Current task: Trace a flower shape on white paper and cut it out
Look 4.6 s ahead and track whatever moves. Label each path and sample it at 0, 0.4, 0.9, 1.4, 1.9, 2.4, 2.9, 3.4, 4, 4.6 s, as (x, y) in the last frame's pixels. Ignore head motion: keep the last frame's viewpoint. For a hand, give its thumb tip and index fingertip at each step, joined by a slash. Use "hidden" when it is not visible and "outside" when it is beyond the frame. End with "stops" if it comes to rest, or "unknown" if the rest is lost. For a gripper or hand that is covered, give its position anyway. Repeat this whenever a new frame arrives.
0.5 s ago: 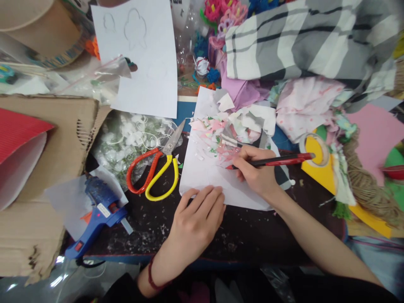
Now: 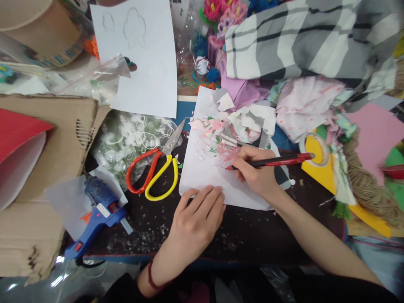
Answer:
red and black pen: (270, 161) (270, 160) (270, 159) (270, 159) (270, 160) (273, 167) (274, 167) (278, 173) (277, 174) (278, 180)
right hand: (232, 159)/(240, 173) (232, 158)/(242, 173) (233, 158)/(242, 173) (233, 160)/(243, 174) (233, 159)/(241, 174) (237, 163)/(244, 178) (237, 163)/(244, 178) (238, 166)/(247, 183) (238, 167)/(246, 183) (235, 172)/(247, 189)

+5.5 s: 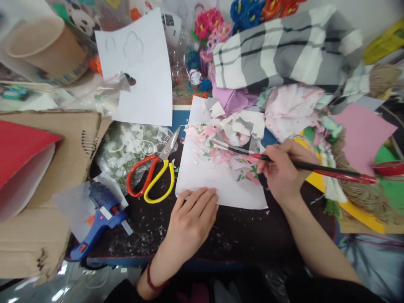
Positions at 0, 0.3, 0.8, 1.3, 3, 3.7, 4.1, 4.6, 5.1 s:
red and black pen: (309, 167) (282, 157) (261, 153) (254, 158) (217, 171) stops
scissors with red and yellow handles: (158, 165) (158, 165) (158, 165) (158, 165) (158, 165) (159, 170) (169, 154) (183, 151) (187, 152)
small white paper piece: (217, 178) (217, 178) (218, 177) (233, 185) (242, 106) (288, 108) (291, 113) (282, 119) (280, 128)
left hand: (215, 204)/(222, 197) (203, 202)/(213, 195) (209, 183)/(207, 175) (221, 188)/(210, 180) (127, 254)/(141, 226) (145, 201)/(150, 199) (180, 191)/(163, 185) (194, 175)/(176, 166) (198, 178)/(185, 168)
right hand: (265, 147)/(272, 166) (264, 140)/(268, 141) (281, 142)/(271, 135) (271, 155)/(261, 148) (254, 121)/(244, 115) (298, 122)/(279, 129) (301, 126)/(282, 127) (301, 129)/(278, 127) (300, 136)/(277, 130)

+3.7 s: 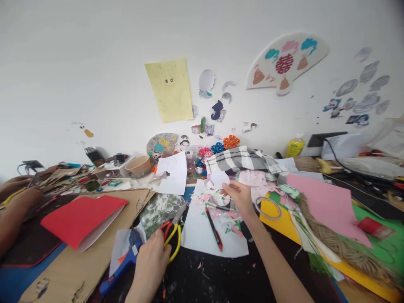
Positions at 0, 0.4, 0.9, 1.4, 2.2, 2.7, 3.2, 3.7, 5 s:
scissors with red and yellow handles: (173, 229) (181, 210) (191, 210) (193, 211) (195, 212) (192, 210) (190, 187) (197, 147) (198, 153)
small white paper piece: (219, 179) (222, 181) (219, 183) (219, 186) (221, 188) (220, 187) (216, 179) (208, 150) (229, 126)
left hand: (162, 241)/(165, 241) (183, 218)/(176, 215) (193, 217)/(183, 206) (194, 218)/(187, 209) (196, 219)/(191, 216) (194, 219)/(185, 211) (205, 189)/(196, 189) (206, 151)/(196, 150) (199, 157)/(191, 150)
right hand: (222, 183)/(223, 187) (224, 184)/(226, 187) (223, 185)/(223, 187) (222, 187)/(222, 187) (225, 187)/(226, 189) (226, 185)/(229, 185) (223, 181)/(224, 182) (207, 149)/(211, 154) (227, 135)/(228, 135)

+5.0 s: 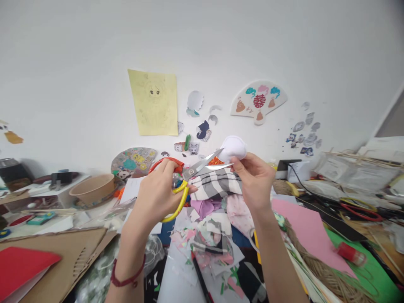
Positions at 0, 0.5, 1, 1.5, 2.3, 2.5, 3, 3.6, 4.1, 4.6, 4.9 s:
small white paper piece: (233, 149) (233, 151) (230, 154) (228, 153) (221, 155) (220, 156) (218, 159) stops
left hand: (191, 183)/(180, 173) (193, 184)/(182, 173) (191, 183)/(182, 174) (188, 183)/(178, 173) (187, 186)/(181, 181) (187, 188)/(178, 186) (190, 190)/(170, 191) (189, 191)/(169, 191) (190, 191)/(169, 191) (190, 191)/(170, 193) (188, 193)/(179, 188)
right hand: (231, 158)/(232, 158) (232, 157)/(232, 157) (221, 163)/(222, 160) (224, 161)/(224, 163) (221, 166)/(220, 165) (221, 167)/(220, 169) (219, 167)/(220, 171) (221, 168)/(223, 173) (222, 166)/(222, 173) (227, 164)/(228, 166) (227, 165)/(226, 166)

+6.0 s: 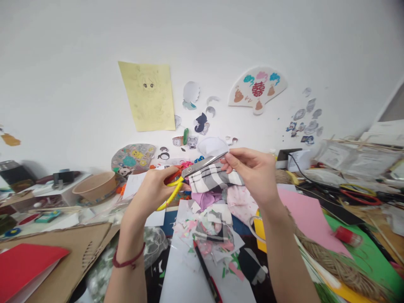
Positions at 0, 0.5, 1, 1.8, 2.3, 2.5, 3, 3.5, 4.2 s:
scissors with red and yellow handles: (184, 175) (184, 175) (183, 175) (166, 158) (163, 158) (165, 158) (178, 163) (196, 172) (194, 173)
small white paper piece: (213, 148) (213, 148) (212, 148) (203, 150) (192, 157) (194, 157) (218, 137) (255, 123) (246, 125)
left hand: (188, 183)/(176, 185) (188, 183)/(171, 186) (186, 184)/(173, 186) (193, 160)/(177, 165) (188, 165)/(171, 166) (189, 165)/(172, 167) (189, 174)/(178, 163) (198, 179)/(189, 172) (196, 179)/(185, 173)
right hand: (224, 155)/(224, 156) (224, 156)/(224, 156) (225, 156)/(227, 155) (207, 161)/(210, 161) (201, 171)/(205, 170) (202, 173)/(204, 173) (222, 154)/(225, 155) (246, 146)/(247, 149) (239, 148)/(241, 151)

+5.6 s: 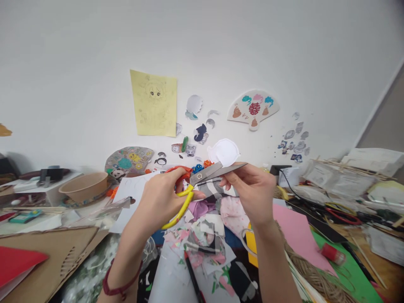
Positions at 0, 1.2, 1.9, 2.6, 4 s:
left hand: (201, 189)/(188, 182) (195, 194)/(188, 187) (191, 194)/(187, 190) (195, 194)/(189, 188) (198, 195)/(187, 192)
right hand: (224, 169)/(222, 173) (224, 174)/(222, 175) (225, 174)/(224, 176) (228, 171)/(226, 173) (230, 169)/(231, 169)

